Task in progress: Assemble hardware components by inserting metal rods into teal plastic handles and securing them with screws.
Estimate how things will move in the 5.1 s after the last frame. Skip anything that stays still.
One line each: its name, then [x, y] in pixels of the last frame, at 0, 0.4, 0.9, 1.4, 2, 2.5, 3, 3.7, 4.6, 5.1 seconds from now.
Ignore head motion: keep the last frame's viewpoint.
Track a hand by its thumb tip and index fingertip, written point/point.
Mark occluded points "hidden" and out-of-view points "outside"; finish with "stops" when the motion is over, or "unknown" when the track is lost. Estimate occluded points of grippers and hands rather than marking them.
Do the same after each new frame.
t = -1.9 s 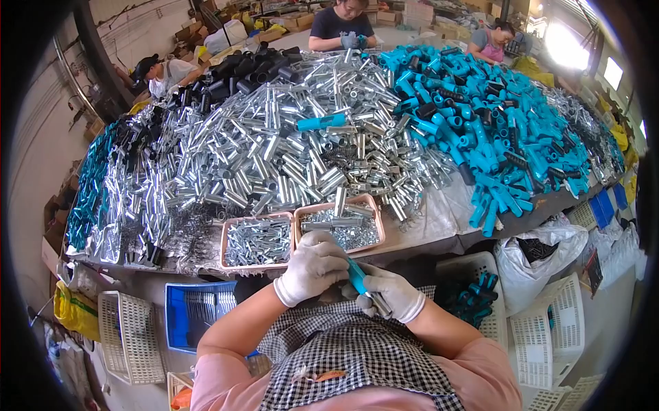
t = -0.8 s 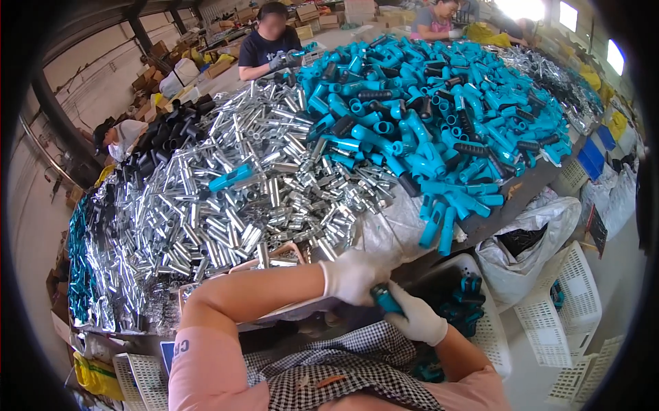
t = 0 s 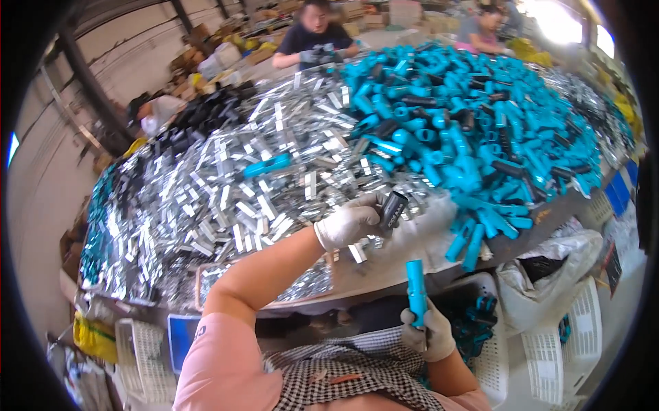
teal tubular handle with metal shaft: [416, 291] [340, 314] [277, 330] [269, 343] [267, 352] [282, 352] [272, 328] [282, 335] [308, 325] [316, 329]
black rubber grip sleeve: [392, 210] [289, 270] [243, 307] [234, 308] [257, 328] [278, 325] [271, 321] [284, 329] [313, 320] [322, 326]
left hand: [372, 221]/[395, 203] [272, 267]/[295, 260] [245, 320]/[241, 282] [245, 325]/[242, 293] [264, 321]/[270, 312] [296, 342]/[295, 339] [289, 341]/[285, 323] [295, 346]/[284, 328] [321, 335]/[314, 319] [327, 343]/[319, 325]
right hand: [432, 314]/[412, 295] [367, 332]/[336, 317] [293, 343]/[277, 329] [278, 351]/[269, 338] [295, 343]/[293, 331] [327, 274]/[321, 269] [316, 276]/[315, 269] [316, 276]/[312, 264] [406, 239]/[414, 200] [439, 178]/[444, 155]

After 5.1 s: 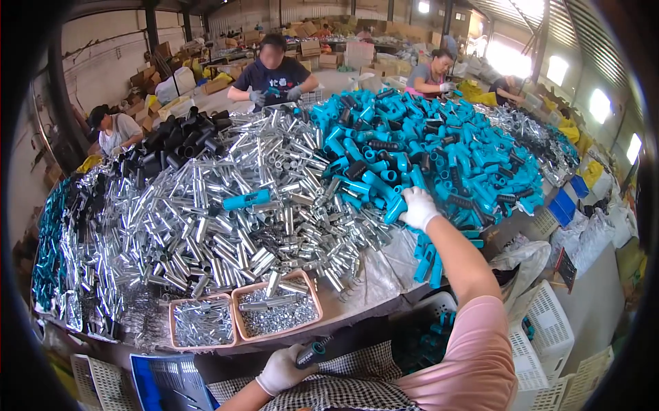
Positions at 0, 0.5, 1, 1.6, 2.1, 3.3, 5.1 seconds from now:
teal tubular handle with metal shaft: [305, 358] [269, 359] [268, 374] [268, 391] [259, 376] [258, 374] [202, 333]
black rubber grip sleeve: [313, 352] [276, 354] [280, 364] [280, 388] [270, 373] [273, 371] [229, 358]
teal L-shaped pistol grip: [396, 207] [357, 284] [317, 358] [301, 382] [294, 375] [312, 353] [260, 386]
left hand: [319, 369]/[307, 353] [280, 366]/[267, 349] [259, 375]/[259, 368] [274, 408]/[277, 399] [263, 385]/[258, 372] [267, 379]/[258, 368] [191, 334]/[194, 318]
right hand: [402, 214]/[405, 193] [357, 284]/[341, 269] [330, 373]/[311, 358] [314, 389]/[297, 386] [305, 377]/[282, 370] [301, 336]/[280, 316] [272, 396]/[247, 370]

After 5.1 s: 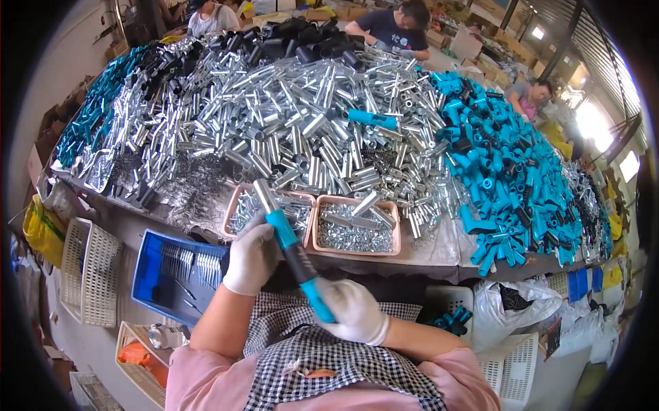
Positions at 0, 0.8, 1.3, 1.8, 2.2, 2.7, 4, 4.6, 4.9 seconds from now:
teal tubular handle with metal shaft: [280, 226] [320, 285] [330, 292] [334, 305] [335, 301] [342, 305] [340, 309] [348, 308] [348, 312]
short metal nozzle fitting: hidden [419, 217] [355, 281] [357, 289] [358, 295] [360, 302] [356, 308] [360, 306] [363, 309]
left hand: [266, 224]/[275, 208] [320, 298]/[326, 294] [327, 293]/[331, 297] [339, 311]/[339, 306] [337, 313]/[338, 306] [345, 316]/[344, 307] [344, 322]/[350, 313] [352, 320]/[349, 309] [353, 323]/[351, 311]
right hand: [320, 319]/[315, 282] [419, 225]/[423, 216] [356, 285]/[351, 273] [341, 318]/[353, 300] [347, 310]/[352, 297] [353, 312]/[360, 298] [357, 322]/[352, 317] [357, 316]/[351, 286] [357, 314]/[374, 308]

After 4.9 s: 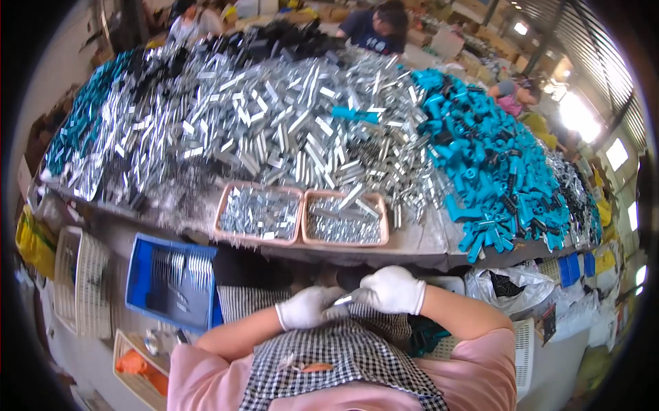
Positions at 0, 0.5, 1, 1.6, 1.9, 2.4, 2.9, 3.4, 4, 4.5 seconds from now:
teal tubular handle with metal shaft: [341, 301] [340, 304] [337, 301] [332, 306] [333, 307] [331, 310] [326, 313] [297, 257] hidden hidden
teal L-shaped pistol grip: hidden hidden [232, 292] [231, 281] [231, 276] [231, 275] [231, 273] [230, 271] [351, 291] [349, 293]
short metal nozzle fitting: [355, 296] [360, 300] [355, 299] [348, 306] [347, 309] [350, 309] [343, 311] [325, 246] hidden hidden
left hand: [347, 311]/[344, 300] [344, 319]/[336, 306] [333, 315]/[323, 302] [329, 320]/[317, 311] [324, 314]/[317, 306] [327, 321]/[315, 313] [325, 324]/[313, 319] [298, 266]/[289, 260] [342, 276]/[354, 285] [331, 277]/[340, 278]
right hand: [351, 301]/[366, 296] [361, 308]/[374, 298] [352, 310]/[360, 299] [344, 309]/[354, 305] [342, 315]/[356, 314] [344, 320]/[357, 311] [338, 323]/[350, 304] [351, 282]/[337, 282] [347, 289]/[345, 292] [329, 280]/[331, 284]

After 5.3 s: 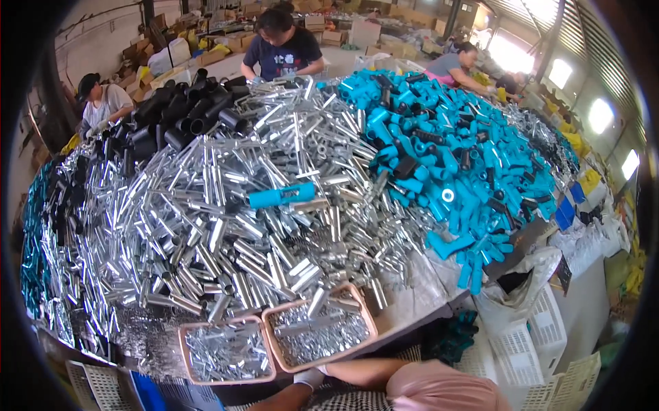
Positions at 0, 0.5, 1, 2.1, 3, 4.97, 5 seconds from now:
teal L-shaped pistol grip: hidden hidden [340, 374] [434, 344] hidden hidden hidden
left hand: [325, 366]/[322, 362] [327, 360]/[322, 361] [314, 367]/[327, 367] [344, 328]/[345, 313] [362, 328]/[351, 316] [286, 343]/[291, 338] [283, 347]/[289, 342]
right hand: [304, 353]/[304, 343] [313, 347]/[312, 337] [351, 381]/[331, 370] [435, 347]/[433, 347] [404, 342]/[402, 327] [354, 398]/[336, 389] [353, 393]/[339, 388]

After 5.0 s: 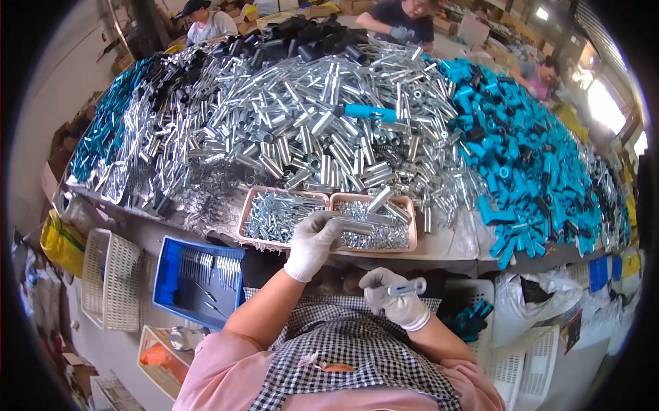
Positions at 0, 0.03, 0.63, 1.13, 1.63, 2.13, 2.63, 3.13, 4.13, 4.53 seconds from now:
silver metal tube: [408, 288] [409, 283] [386, 291] [440, 301] [431, 278] [389, 279] [344, 288] [318, 297] hidden hidden
long silver metal rod: [348, 224] [347, 226] [398, 281] [443, 299] [413, 269] [364, 276] [330, 287] hidden hidden hidden
left hand: [339, 218]/[342, 220] [336, 219]/[339, 222] [400, 300]/[406, 279] [428, 233]/[437, 213] [391, 243]/[405, 232] [330, 290]/[336, 267] [329, 300]/[328, 285] [314, 305]/[312, 304] [226, 262]/[229, 264] [227, 262]/[229, 262]
right hand: [375, 290]/[359, 284] [374, 289]/[361, 286] [375, 297]/[372, 290] [417, 318]/[418, 276] [429, 281]/[430, 272] [387, 284]/[394, 277] [344, 300]/[329, 271] [321, 304]/[301, 282] [320, 288]/[317, 277] [317, 291]/[313, 279]

